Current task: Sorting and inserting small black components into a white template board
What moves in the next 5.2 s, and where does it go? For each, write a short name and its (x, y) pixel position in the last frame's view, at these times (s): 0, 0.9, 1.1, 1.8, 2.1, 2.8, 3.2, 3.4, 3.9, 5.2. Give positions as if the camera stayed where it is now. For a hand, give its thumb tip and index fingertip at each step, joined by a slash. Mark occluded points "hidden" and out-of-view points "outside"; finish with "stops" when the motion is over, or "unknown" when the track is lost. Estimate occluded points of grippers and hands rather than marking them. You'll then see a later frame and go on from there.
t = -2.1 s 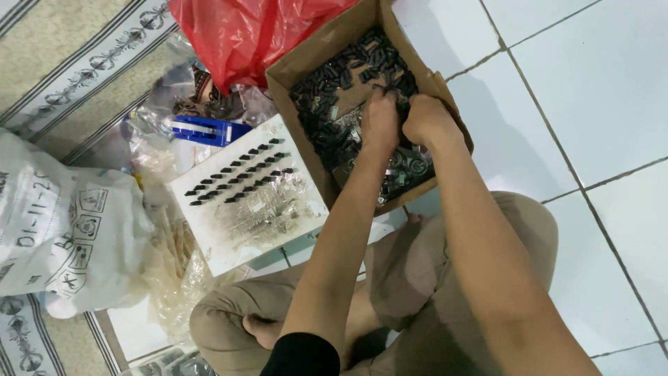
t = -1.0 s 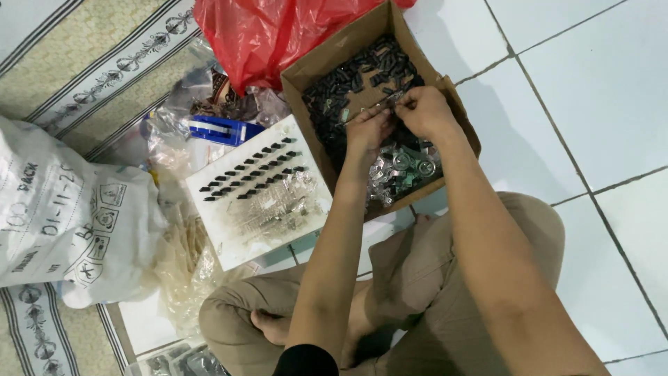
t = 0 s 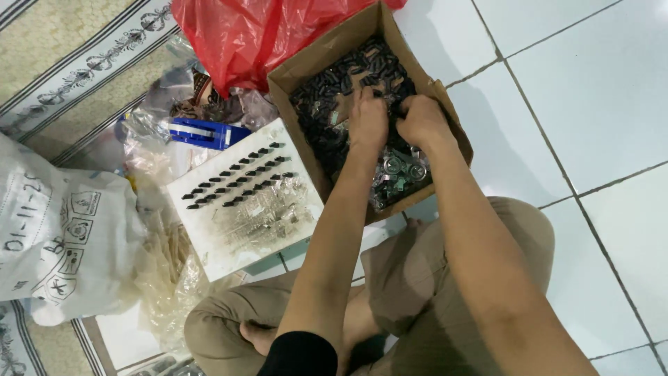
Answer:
small black component: hidden hidden hidden (319, 185) (299, 210) (305, 207) (305, 204) (297, 203) (233, 205) (237, 199)
left hand: (378, 107)/(378, 106) (387, 104)/(385, 102) (383, 108)/(382, 103) (316, 194)/(314, 181) (287, 223)/(289, 211) (291, 219)/(287, 209) (293, 217)/(290, 206) (288, 216)/(284, 205) (215, 253)/(202, 229) (220, 248)/(209, 219)
right hand: (398, 118)/(400, 109) (392, 106)/(393, 105) (393, 105)/(393, 104) (354, 146)/(351, 139) (311, 206)/(306, 201) (306, 211)/(304, 210) (304, 206)/(302, 202) (292, 213)/(291, 208) (224, 209)/(220, 207) (232, 207)/(224, 201)

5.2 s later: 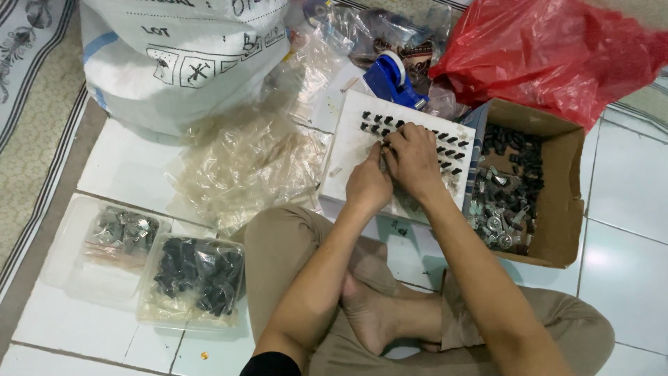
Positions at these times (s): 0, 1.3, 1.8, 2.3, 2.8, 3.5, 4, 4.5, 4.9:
small black component: (383, 147) (396, 148) stops
left hand: (384, 174)/(378, 145) (503, 182)/(500, 182) (497, 179)/(495, 174) (496, 178)/(493, 173) (486, 170)/(482, 167) (504, 159)/(493, 150) (492, 177)/(487, 169) (520, 174)/(516, 168) (478, 196)/(481, 188)
right hand: (385, 151)/(388, 142) (517, 203)/(515, 198) (517, 187)/(512, 184) (509, 184)/(507, 181) (514, 192)/(510, 185) (524, 191)/(513, 183) (503, 188)/(497, 189) (515, 176)/(513, 175) (519, 186)/(515, 184)

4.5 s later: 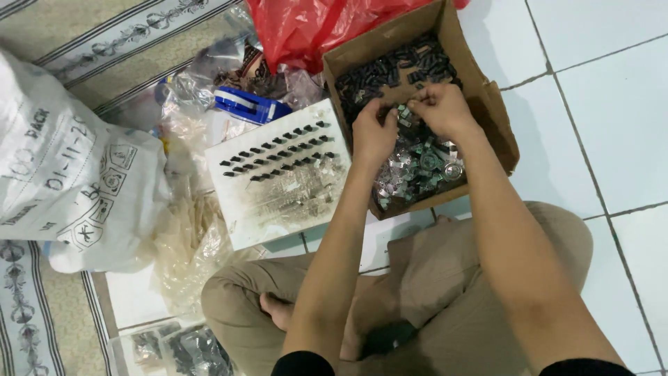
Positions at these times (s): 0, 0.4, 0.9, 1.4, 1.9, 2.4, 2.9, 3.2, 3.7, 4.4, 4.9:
small black component: hidden (333, 176) (322, 187) (319, 189) (319, 193) (297, 189) (249, 182) stops
left hand: (393, 110)/(392, 103) (333, 181)/(333, 170) (312, 194)/(311, 183) (313, 194)/(310, 186) (312, 198)/(310, 190) (287, 200)/(286, 190) (244, 226)/(232, 200) (249, 219)/(239, 193) (250, 218)/(242, 192) (283, 219)/(287, 242) (402, 153)/(401, 141)
right hand: (410, 103)/(412, 100) (377, 136)/(377, 134) (335, 181)/(333, 175) (329, 185)/(329, 183) (329, 192)/(327, 191) (310, 186)/(310, 178) (254, 182)/(251, 178) (256, 182)/(253, 178) (256, 184)/(249, 179) (404, 137)/(407, 122) (440, 133)/(435, 130)

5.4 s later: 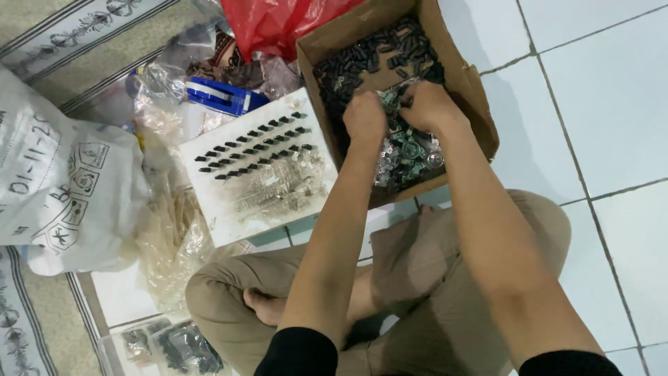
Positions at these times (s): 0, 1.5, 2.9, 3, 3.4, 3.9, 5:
small black component: hidden hidden (396, 84) (367, 105) (266, 187) (255, 188) (200, 192)
left hand: (369, 104)/(371, 108) (392, 96)/(398, 88) (385, 98)/(389, 86) (370, 113)/(374, 100) (268, 193)/(267, 179) (258, 191)/(253, 181) (200, 200)/(195, 189)
right hand: (404, 107)/(403, 102) (410, 91)/(412, 96) (417, 82)/(415, 77) (405, 77)/(403, 72) (295, 162)/(294, 151) (258, 186)/(254, 182) (208, 197)/(202, 188)

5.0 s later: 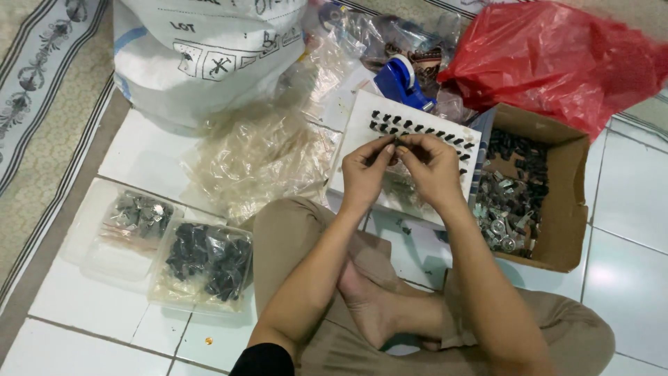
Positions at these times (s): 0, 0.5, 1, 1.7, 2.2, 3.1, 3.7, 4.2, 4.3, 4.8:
small black component: (397, 141) (372, 136) stops
small clear plastic bag: hidden hidden hidden hidden (282, 151) (420, 238) (436, 261) (426, 254) (428, 254) (430, 263)
left hand: (392, 146)/(392, 136) (371, 161)/(364, 136) (370, 160)/(366, 136) (288, 161)/(280, 153) (284, 153)/(277, 154) (387, 215)/(382, 225) (460, 285)/(460, 281) (419, 253)/(420, 256) (426, 256)/(431, 265) (444, 284)/(426, 254)
right hand: (397, 149)/(401, 140) (376, 141)/(377, 135) (374, 144)/(374, 134) (412, 217)/(410, 209) (416, 242)/(414, 235) (453, 259)/(450, 245) (449, 262)/(446, 236) (440, 267)/(436, 244) (443, 263)/(438, 238) (430, 277)/(438, 222)

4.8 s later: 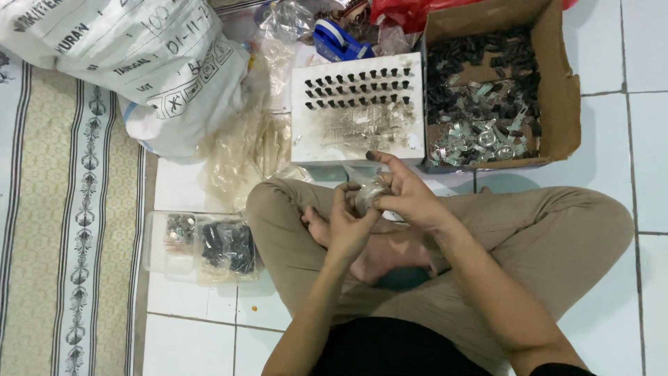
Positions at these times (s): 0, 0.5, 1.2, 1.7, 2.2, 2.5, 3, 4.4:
small clear plastic bag: (367, 194) (359, 188) (372, 206) (358, 189) (372, 191) (366, 180) (345, 175) (332, 132)
small black component: (406, 99) (406, 99) (406, 99) (406, 99) (406, 99) (406, 99) (404, 99) (340, 139)
left hand: (382, 209)/(360, 187) (344, 202)/(340, 190) (360, 198)/(363, 203) (364, 193)/(361, 197) (371, 208)/(363, 180) (353, 171)/(353, 171) (334, 173)/(333, 168) (326, 139)/(327, 136)
right hand: (373, 207)/(369, 156) (377, 193)/(379, 182) (385, 213)/(366, 183) (381, 205)/(363, 168) (386, 179)/(379, 167) (381, 175)/(383, 157) (394, 106)/(397, 88) (387, 125)/(387, 109)

